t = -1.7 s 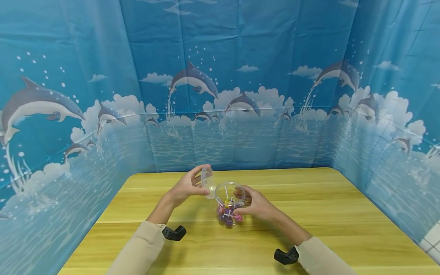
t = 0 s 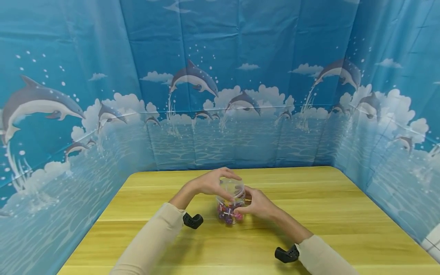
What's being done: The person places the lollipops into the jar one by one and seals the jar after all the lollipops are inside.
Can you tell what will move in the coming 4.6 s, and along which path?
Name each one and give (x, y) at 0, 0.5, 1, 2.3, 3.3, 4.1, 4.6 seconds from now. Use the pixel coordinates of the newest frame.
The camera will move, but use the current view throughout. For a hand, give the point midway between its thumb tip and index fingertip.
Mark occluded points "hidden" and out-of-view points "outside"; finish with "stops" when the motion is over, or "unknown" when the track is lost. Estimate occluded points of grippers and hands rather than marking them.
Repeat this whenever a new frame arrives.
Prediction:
left hand: (245, 189) (247, 194) (247, 193) (232, 188) stops

